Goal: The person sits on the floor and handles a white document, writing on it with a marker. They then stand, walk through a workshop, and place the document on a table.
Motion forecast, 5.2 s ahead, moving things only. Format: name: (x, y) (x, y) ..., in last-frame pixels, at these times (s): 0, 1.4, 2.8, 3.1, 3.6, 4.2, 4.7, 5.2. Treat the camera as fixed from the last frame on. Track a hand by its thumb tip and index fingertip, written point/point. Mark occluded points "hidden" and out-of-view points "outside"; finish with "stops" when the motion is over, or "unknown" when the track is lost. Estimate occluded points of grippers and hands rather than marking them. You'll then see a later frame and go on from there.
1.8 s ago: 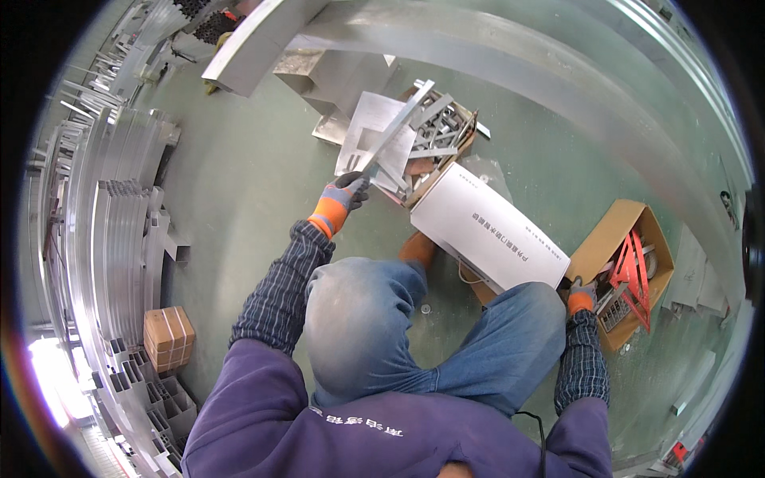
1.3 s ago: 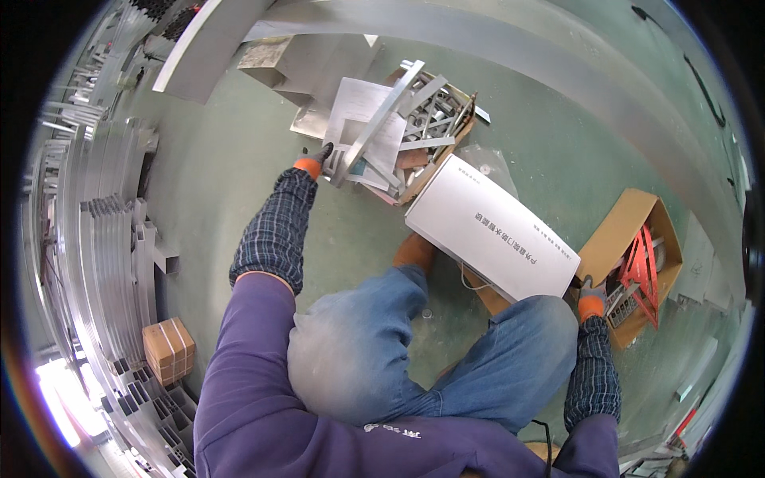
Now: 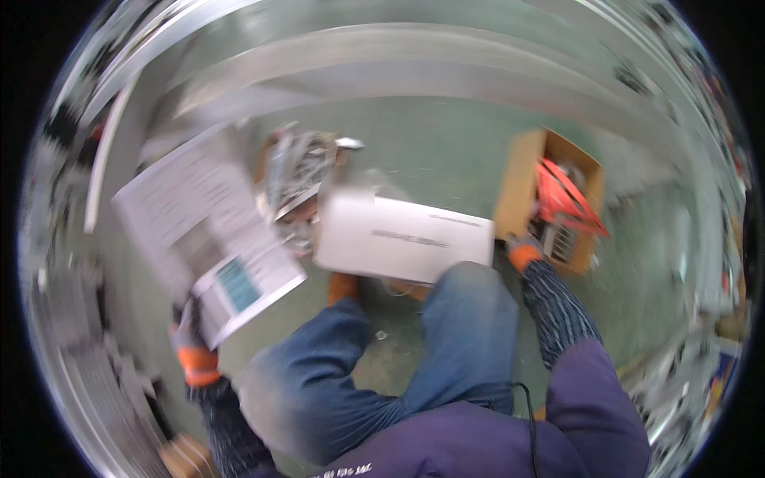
printed white paper document: (209, 233) (390, 130) (336, 116) (304, 133) (314, 122) (319, 138) (315, 139) (309, 142)
white product box with Chinese text: (404, 239) (404, 239) (404, 239) (404, 239) (414, 228) (406, 233) stops
left hand: (188, 310)/(186, 295) (230, 206)/(241, 178) (267, 191)/(274, 171) (257, 201)/(263, 184) (267, 193)/(272, 178) (271, 197)/(278, 186) (269, 198)/(277, 182) (267, 197)/(273, 180)
right hand: (509, 233)/(513, 228) (507, 244)/(514, 249) (509, 244)/(518, 247) (508, 250)/(528, 234) (472, 253)/(488, 245) (473, 252)/(458, 253) stops

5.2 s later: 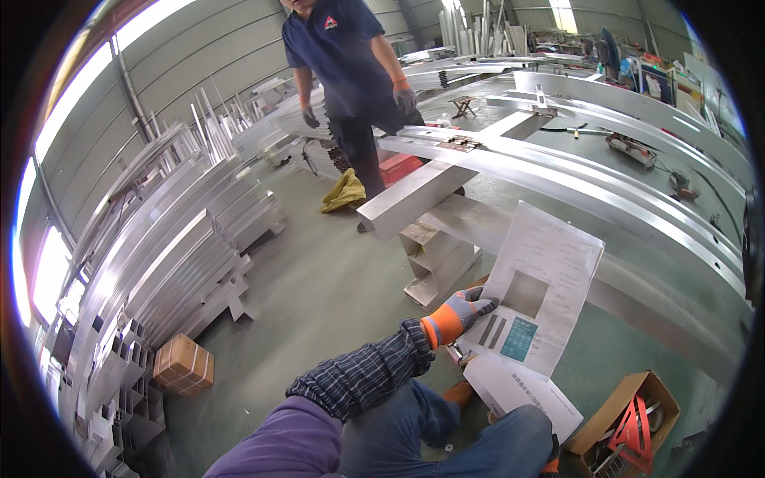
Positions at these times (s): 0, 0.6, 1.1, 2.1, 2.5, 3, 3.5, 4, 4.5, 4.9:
printed white paper document: (535, 289) (529, 277) (526, 274) (534, 259) (535, 259) (535, 260) (536, 262) (536, 262) (537, 262) (523, 279)
left hand: (496, 300)/(500, 296) (487, 294)/(490, 289) (491, 291)/(495, 288) (496, 274)/(500, 271) (494, 273)/(498, 269) (493, 274)/(497, 271) (494, 276)/(499, 271) (495, 274)/(499, 271) (496, 275)/(500, 270) (480, 291)/(484, 296)
right hand: (556, 436)/(543, 435) (559, 436)/(546, 436) (558, 425)/(547, 424) (568, 427)/(556, 421) stops

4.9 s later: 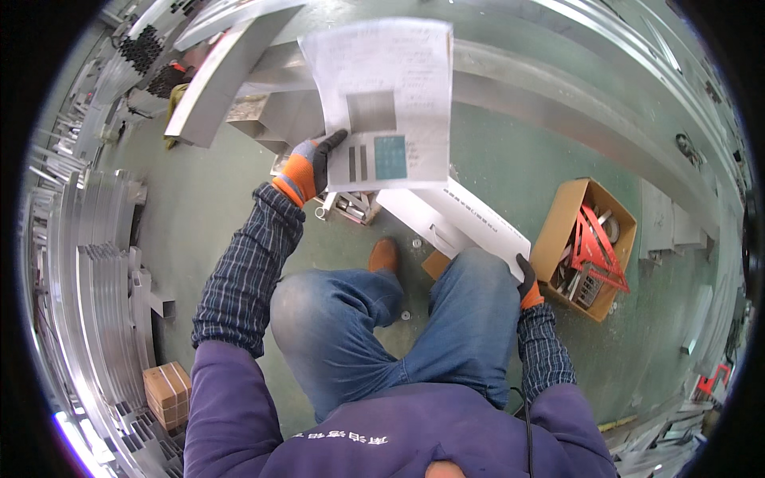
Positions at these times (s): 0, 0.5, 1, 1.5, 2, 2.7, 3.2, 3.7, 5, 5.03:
printed white paper document: (385, 105) (423, 183) (376, 192) (48, 275) (45, 308) hidden hidden hidden outside outside
white product box with Chinese text: (454, 223) (474, 242) (484, 223) hidden hidden hidden hidden hidden hidden hidden
left hand: (335, 142)/(344, 145) (383, 183)/(389, 180) (302, 196)/(314, 196) unknown
right hand: (517, 257)/(503, 251) (523, 256)/(510, 253) (589, 305)/(563, 297) unknown

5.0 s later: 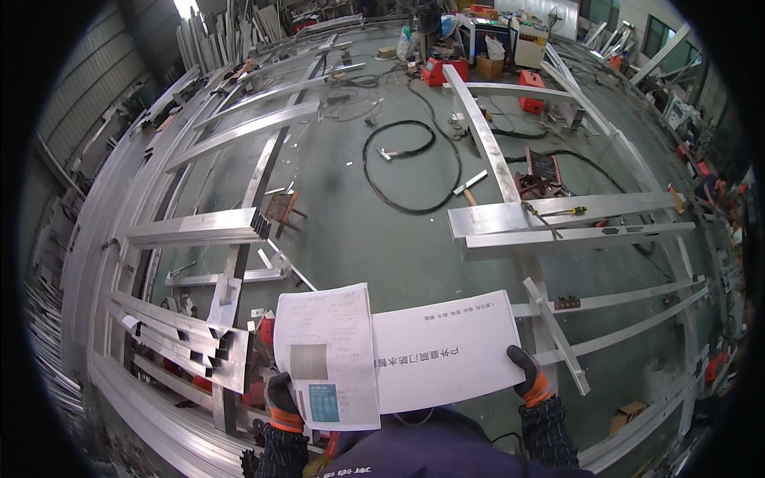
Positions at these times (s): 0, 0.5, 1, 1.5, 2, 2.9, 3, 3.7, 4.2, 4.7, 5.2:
printed white paper document: (327, 356) (347, 218) (375, 137) (421, 104) (470, 122) (477, 120) (478, 123) (469, 120) (465, 116) (462, 110) (460, 108)
white product box with Chinese text: (421, 356) (414, 221) (425, 141) (452, 109) (480, 127) stops
red folding stool with black woven seat: (543, 170) (543, 170) (543, 170) (543, 170) (543, 170) (543, 170) (537, 184) (524, 175) (531, 173) stops
left hand: (284, 377)/(299, 360) (310, 219)/(321, 218) (347, 129)/(354, 133) (403, 91)/(407, 97) (458, 110)/(460, 112) (469, 108)/(470, 110) (467, 110)/(468, 112) (462, 107)/(461, 109) (462, 104)/(459, 107) (461, 100)/(457, 103) (459, 98)/(455, 101)
right hand: (515, 354)/(504, 352) (491, 261)/(487, 260) (476, 191)/(479, 181) (481, 142)/(482, 146) (488, 146)/(493, 155) (541, 193)/(549, 202) (551, 194)/(560, 202) (522, 193)/(521, 202) (511, 210)/(509, 215) (508, 242)/(513, 249) (504, 243)/(507, 249)

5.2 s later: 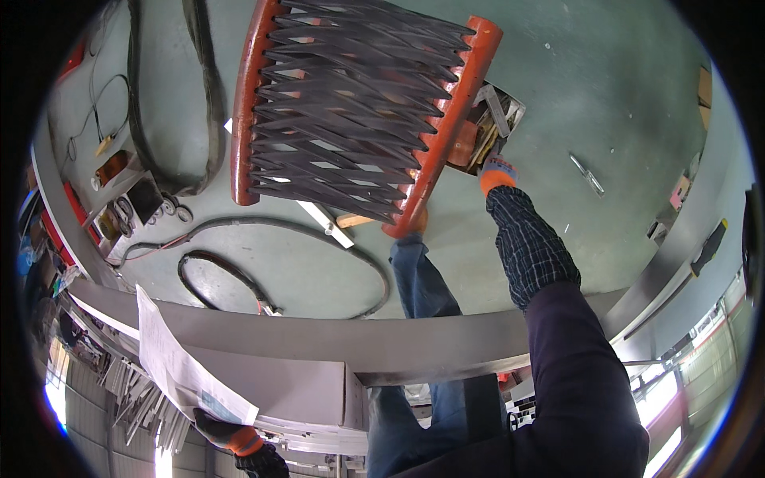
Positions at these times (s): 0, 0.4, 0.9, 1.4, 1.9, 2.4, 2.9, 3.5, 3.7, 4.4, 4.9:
printed white paper document: (185, 367) (191, 361) (208, 334) (188, 353) (178, 444) (186, 445) (186, 435) (201, 462) (190, 456) (173, 455) (189, 384)
black marker pen: hidden (493, 161) (486, 198) outside (265, 477) (269, 477) (291, 472) outside outside (287, 472) (316, 474)
left hand: (195, 414)/(194, 396) (196, 407)/(197, 388) (209, 387)/(204, 380) (197, 381)/(194, 369) (201, 453)/(199, 443) (208, 453)/(214, 452) (212, 445)/(217, 446) (214, 465)/(215, 458) (212, 459)/(216, 462) (196, 460)/(202, 467) (200, 407)/(197, 395)
right hand: (484, 168)/(491, 159) (478, 168)/(494, 159) (489, 248)/(480, 225) (339, 476)/(324, 463) (253, 475)/(251, 464) outside/(261, 471) (280, 476)/(278, 459) outside/(280, 466) outside outside/(283, 466) (306, 475)/(304, 464)

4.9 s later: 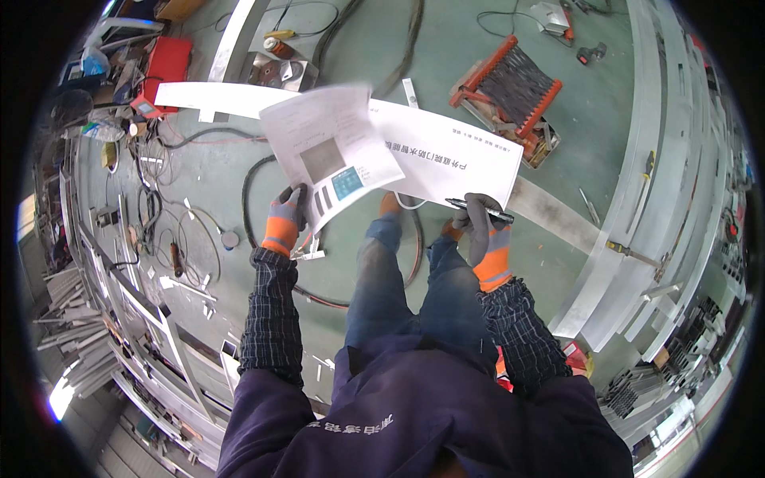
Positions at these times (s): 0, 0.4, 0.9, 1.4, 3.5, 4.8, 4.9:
printed white paper document: (329, 153) (325, 145) (305, 152) (307, 157) (322, 170) stops
black marker pen: (480, 209) (459, 189) (408, 200) (467, 197) (398, 134) (398, 141) (398, 141)
left hand: (301, 190)/(301, 183) (284, 165)/(289, 160) (265, 176)/(274, 171) (273, 192)/(278, 182) (286, 188)/(293, 186) stops
right hand: (473, 204)/(468, 203) (448, 187)/(449, 177) (397, 195)/(395, 191) (463, 189)/(455, 186) (394, 138)/(393, 126) (392, 142)/(392, 131) (392, 143)/(391, 133)

